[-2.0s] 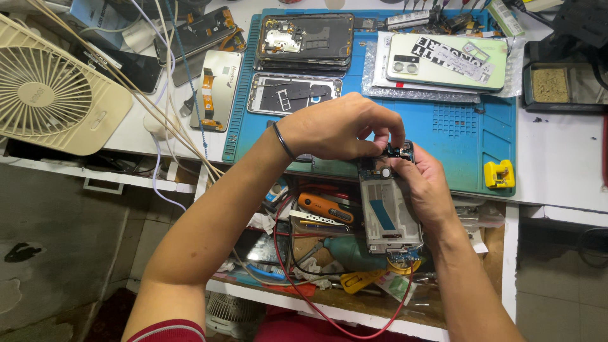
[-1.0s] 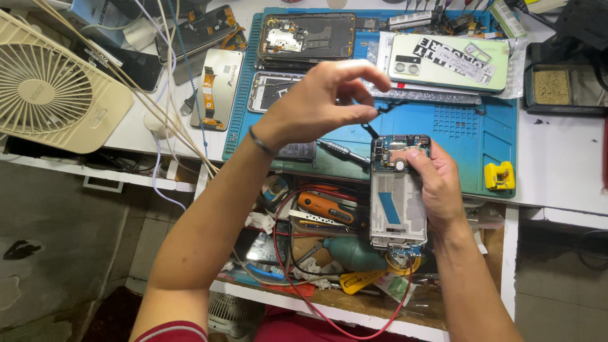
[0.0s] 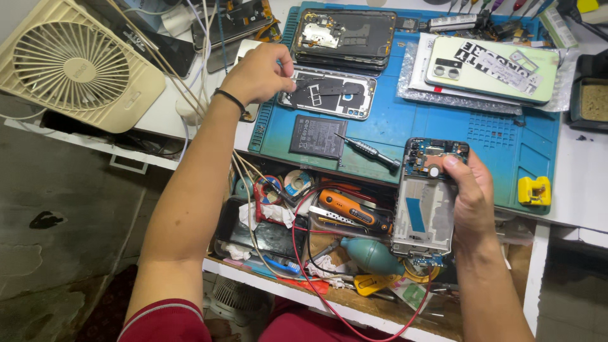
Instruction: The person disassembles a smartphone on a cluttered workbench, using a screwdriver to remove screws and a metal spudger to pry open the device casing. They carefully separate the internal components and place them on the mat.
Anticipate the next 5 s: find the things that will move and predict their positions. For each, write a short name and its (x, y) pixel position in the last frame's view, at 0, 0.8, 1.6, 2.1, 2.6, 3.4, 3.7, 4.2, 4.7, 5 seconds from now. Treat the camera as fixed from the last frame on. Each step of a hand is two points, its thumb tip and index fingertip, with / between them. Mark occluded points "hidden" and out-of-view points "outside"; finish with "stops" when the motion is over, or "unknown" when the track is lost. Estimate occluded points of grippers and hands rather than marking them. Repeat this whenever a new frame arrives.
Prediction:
opened smartphone chassis with exposed circuit board: (428, 198) (426, 199) (433, 189) (428, 194) (429, 194) (433, 188) (449, 174) (454, 174) (447, 162) (446, 161)
black plastic motherboard cover: (287, 93) (325, 90) stops
left hand: (295, 88)/(288, 77) (335, 69)/(319, 73) (404, 195)/(405, 167) (400, 201)/(404, 174) (398, 198)/(402, 172) (398, 189)/(403, 168) (405, 191)/(407, 157) (396, 171)/(404, 141) (418, 174)/(420, 143) (419, 168)/(412, 147)
right hand: (446, 159)/(439, 162) (445, 164)/(435, 161) (459, 158)/(438, 144) (458, 162)/(413, 147) (466, 161)/(417, 145) (483, 172)/(404, 142) (500, 168)/(427, 135) (460, 178)/(460, 140) (412, 178)/(467, 133) (404, 171)/(468, 134)

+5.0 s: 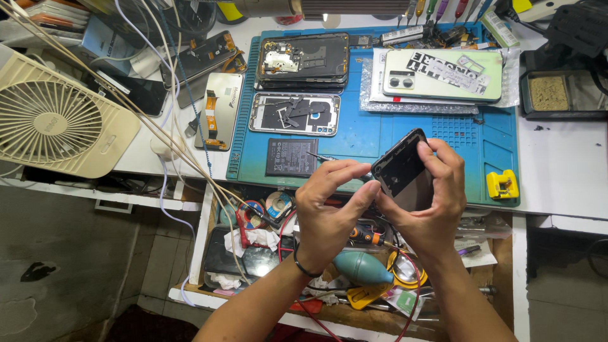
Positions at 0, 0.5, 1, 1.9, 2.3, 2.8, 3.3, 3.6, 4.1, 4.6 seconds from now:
opened smartphone chassis with exposed circuit board: (405, 173) (402, 171) (399, 169) (429, 178) (435, 180) (419, 180) (420, 184) (417, 186) (401, 191) (393, 193)
left hand: (379, 183)/(369, 165) (376, 175)/(366, 159) (372, 171)/(364, 164) (365, 190)/(350, 152) (405, 248)/(375, 186) (376, 226)/(372, 197) (384, 241)/(385, 225) (386, 243)/(389, 239) (372, 176)/(376, 153) (394, 170)/(397, 152)
right hand: (371, 186)/(422, 144) (374, 181)/(420, 145) (373, 180)/(414, 147) (449, 162)/(431, 133) (487, 155)/(413, 135) (469, 156)/(386, 150) (486, 158)/(388, 150) (480, 160)/(384, 154) (456, 164)/(373, 160) (429, 169)/(384, 151)

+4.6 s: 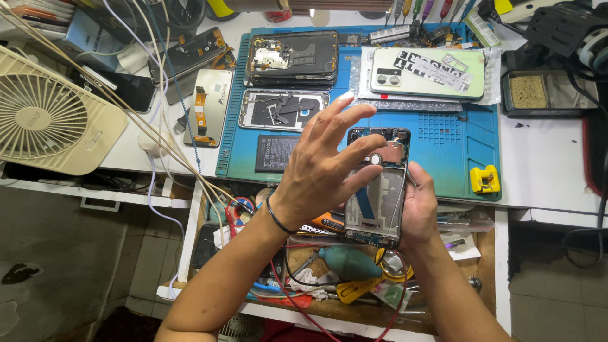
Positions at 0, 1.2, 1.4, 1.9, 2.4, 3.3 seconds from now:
left hand: (378, 163)/(381, 144) (356, 171)/(346, 130) (349, 172)/(345, 142) (338, 170)/(338, 143) stops
right hand: (413, 162)/(370, 146) (408, 161)/(377, 151) (405, 158)/(375, 151) (403, 165)/(366, 159) (407, 170)/(372, 162) (409, 170)/(374, 165)

